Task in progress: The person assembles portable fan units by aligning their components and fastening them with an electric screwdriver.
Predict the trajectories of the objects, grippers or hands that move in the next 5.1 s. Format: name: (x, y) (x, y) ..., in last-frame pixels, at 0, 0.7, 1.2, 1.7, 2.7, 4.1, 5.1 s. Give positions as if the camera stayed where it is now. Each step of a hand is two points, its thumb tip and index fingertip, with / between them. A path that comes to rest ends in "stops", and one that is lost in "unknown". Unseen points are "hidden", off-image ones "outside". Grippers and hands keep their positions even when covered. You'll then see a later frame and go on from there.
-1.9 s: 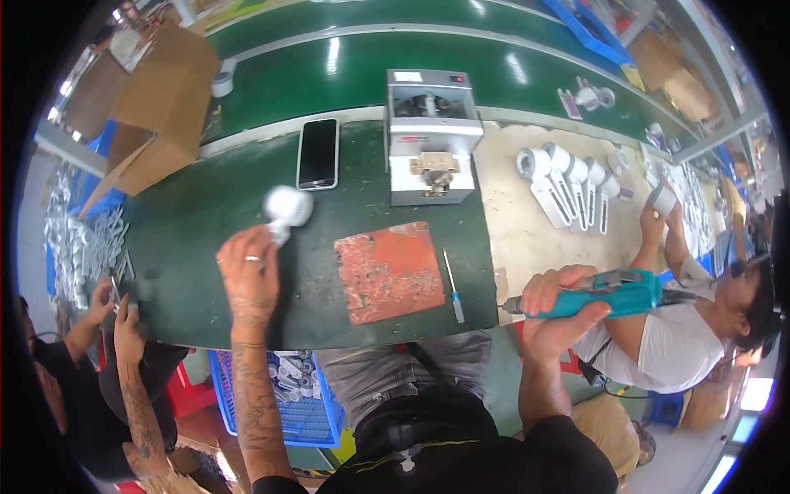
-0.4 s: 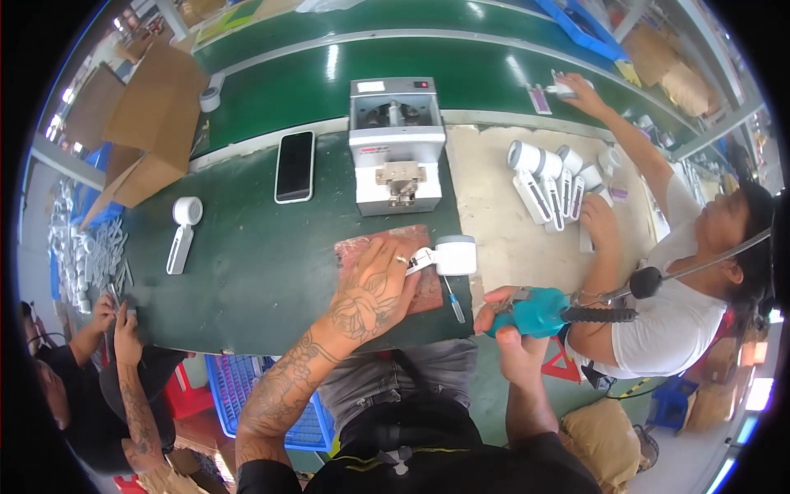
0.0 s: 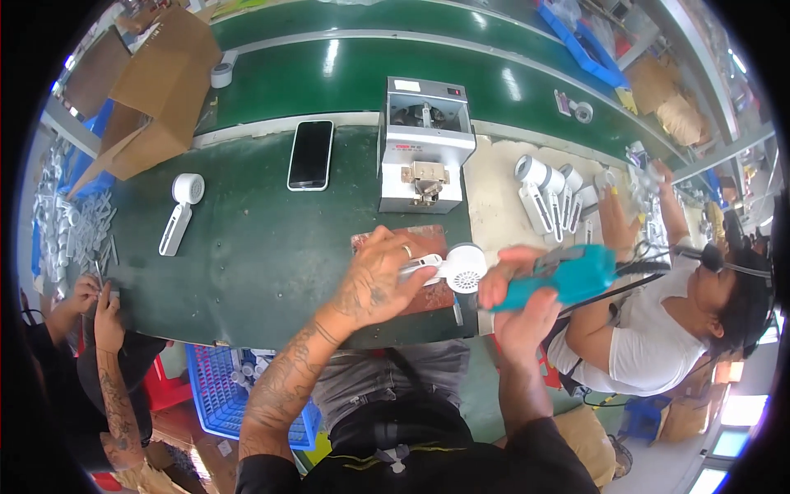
teal electric screwdriver: (558, 280) (479, 134) (524, 164) (518, 190) (484, 152) (518, 212) (567, 320)
white handheld fan: (449, 268) (420, 255) (452, 244) (447, 248) (445, 249) (443, 249) (207, 230)
left hand: (424, 271)/(426, 251) (413, 275)/(407, 243) (439, 266)/(436, 232) (442, 265)/(431, 232) (438, 259)/(434, 234) (434, 258)/(435, 230) (402, 316)/(409, 246)
right hand: (545, 291)/(497, 251) (449, 131)/(437, 133) (483, 164)/(458, 159) (493, 190)/(470, 180) (453, 146)/(442, 142) (490, 212)/(473, 213) (560, 343)/(526, 299)

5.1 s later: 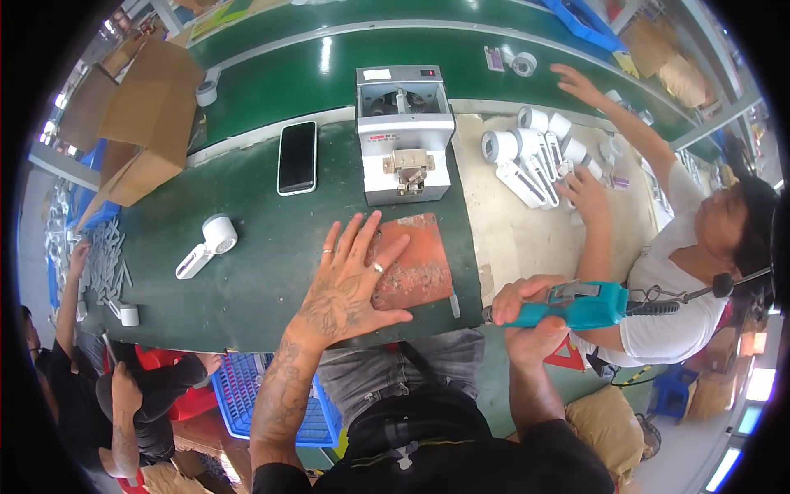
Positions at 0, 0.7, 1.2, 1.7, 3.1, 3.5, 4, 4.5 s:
teal electric screwdriver: (570, 306) (571, 315) (523, 272) (545, 231) (463, 168) (473, 131) (481, 161) (480, 198)
white handheld fan: (509, 163) (507, 159) (471, 241) (410, 241) (379, 238) (381, 239) (383, 241) (379, 245)
left hand: (400, 311)/(398, 239) (524, 198)/(510, 165) (434, 257)/(437, 230) (416, 262)/(407, 243) (413, 256)/(400, 224) (409, 255)/(403, 223) (401, 248)/(398, 224) (405, 255)/(402, 231)
right hand: (562, 334)/(525, 285) (548, 340)/(528, 290) (484, 282)/(484, 260) (542, 236)/(495, 200) (433, 179)/(423, 182) (438, 126)/(426, 122) (449, 159)/(428, 160) (445, 212)/(432, 204)

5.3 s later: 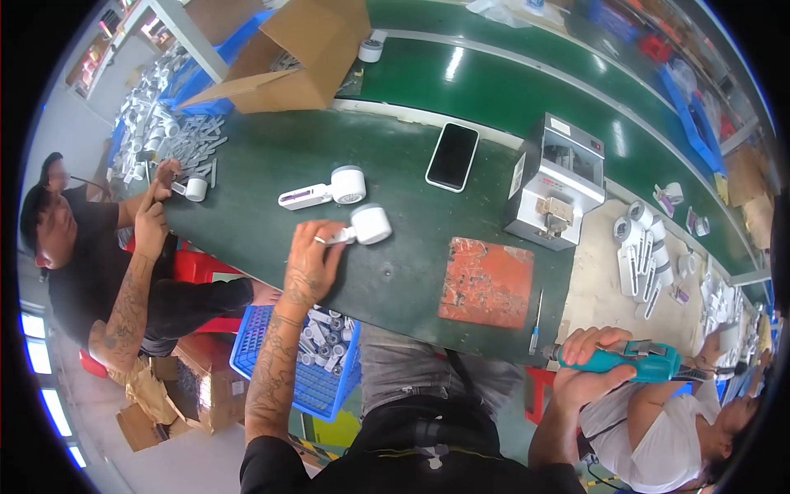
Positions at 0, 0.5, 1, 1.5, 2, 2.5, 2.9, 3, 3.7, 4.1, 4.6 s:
teal electric screwdriver: (623, 361) (629, 373) (624, 396) (618, 384) (648, 304) (620, 209) (611, 238) (611, 237) (625, 228) (617, 208) (616, 263)
white handheld fan: (330, 190) (277, 166) (266, 155) stops
white handheld fan: (357, 228) (270, 200) (336, 190) (336, 190) hidden hidden hidden hidden hidden hidden hidden
white handheld fan: (626, 245) (626, 245) (631, 246) (618, 275) (544, 279) (543, 273) (539, 275) (538, 275) (542, 274) (541, 274) (535, 273)
left hand: (342, 247)/(341, 222) (317, 187)/(316, 161) (640, 275)/(613, 253) (594, 290)/(593, 269) (521, 287)/(524, 271) (525, 285)/(531, 266) (526, 281)/(528, 260) stops
right hand: (637, 381)/(604, 340) (629, 391)/(605, 351) (613, 412)/(599, 370) (604, 398)/(595, 358) (648, 310)/(614, 265) (601, 200)/(587, 193) (593, 232)/(572, 221) (594, 234)/(570, 220) (607, 216)/(590, 206) (599, 196)/(583, 192) (596, 263)/(575, 243)

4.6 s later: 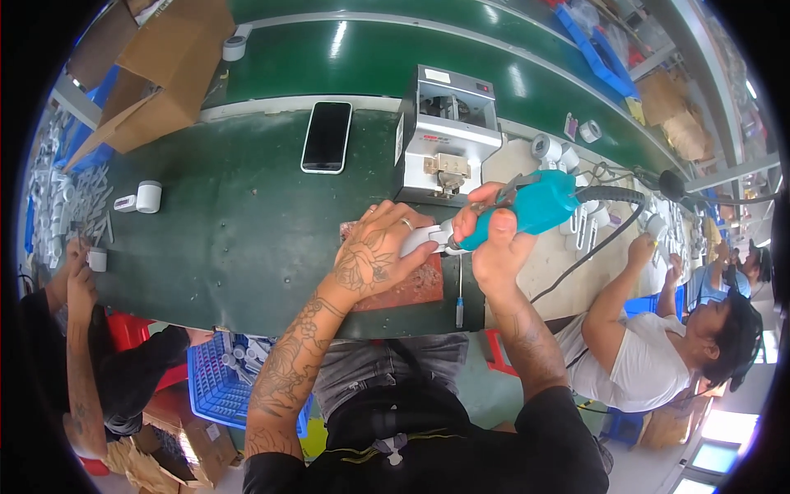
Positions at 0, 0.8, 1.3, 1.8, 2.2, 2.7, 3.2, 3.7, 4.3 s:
teal electric screwdriver: (526, 209) (592, 325) (571, 324) (575, 329) (577, 307) (553, 225) (518, 147) (506, 169) (496, 171)
white handheld fan: (438, 237) (365, 252) (165, 201) stops
white handheld fan: (546, 162) (546, 162) (546, 162) (548, 182) (468, 242) (449, 250) (445, 234) (437, 237) (435, 235)
left hand: (428, 248)/(425, 226) (329, 259)/(343, 237) (543, 218)/(530, 196) (543, 197)/(535, 183) (443, 267)/(442, 246) (431, 264)/(433, 243) (432, 247)/(431, 223) (429, 251)/(426, 224) (429, 247)/(423, 222)
right hand: (501, 215)/(473, 196) (594, 359)/(551, 293) (562, 343)/(534, 301) (563, 348)/(544, 306) (565, 329)/(526, 282) (546, 241)/(495, 191) (497, 143)/(474, 137) (477, 172)/(455, 166) (471, 172)/(450, 173)

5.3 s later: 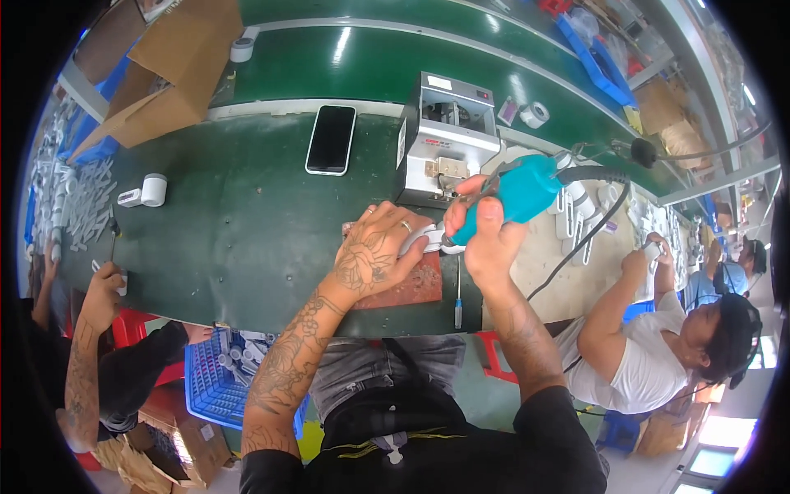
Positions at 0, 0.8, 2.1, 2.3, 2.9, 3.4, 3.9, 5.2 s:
teal electric screwdriver: (512, 196) (516, 222) (563, 315) (560, 308) (561, 267) (529, 240) (515, 230) (522, 240)
white handheld fan: (437, 238) (435, 242) (172, 216) stops
white handheld fan: (561, 175) (561, 175) (559, 194) (521, 242) (449, 267) (440, 269) (429, 267) (440, 270)
left hand: (422, 243)/(425, 224) (416, 256)/(429, 232) (543, 208)/(528, 199) (501, 252)/(489, 235) (432, 276)/(422, 261) (429, 279)/(421, 260) (422, 276)/(417, 253) (432, 276)/(420, 262)
right hand: (486, 197)/(462, 188) (503, 233)/(474, 219) (552, 326)/(535, 299) (549, 317)/(527, 289) (574, 288)/(513, 235) (531, 261)/(477, 216) (515, 247)/(468, 214) (519, 259)/(464, 207)

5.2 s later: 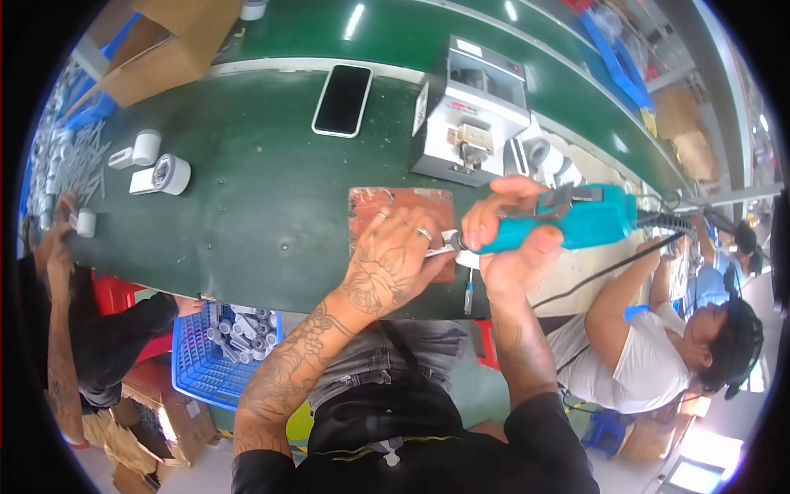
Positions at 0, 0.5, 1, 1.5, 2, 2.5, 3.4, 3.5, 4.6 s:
teal electric screwdriver: (558, 221) (560, 221) (568, 228) (566, 233) (564, 230) (578, 133) (543, 166) (543, 165) (569, 179)
white handheld fan: (454, 249) (448, 251) (448, 252) (446, 254) (448, 254) (468, 224) (454, 227) (453, 227) (462, 223)
left hand: (443, 256)/(431, 239) (441, 259)/(426, 246) (440, 260)/(423, 248) (438, 263)/(422, 249) (441, 260)/(439, 239) (448, 232)/(445, 207) (445, 245)/(438, 214) (444, 246)/(436, 215) (441, 232)/(440, 209)
right hand: (559, 241)/(490, 179) (550, 243)/(485, 179) (558, 255)/(485, 179) (553, 267)/(483, 183) (563, 260)/(481, 186) (572, 118)/(525, 106) (516, 166)/(486, 164) (517, 167)/(488, 166) (554, 175)/(509, 161)

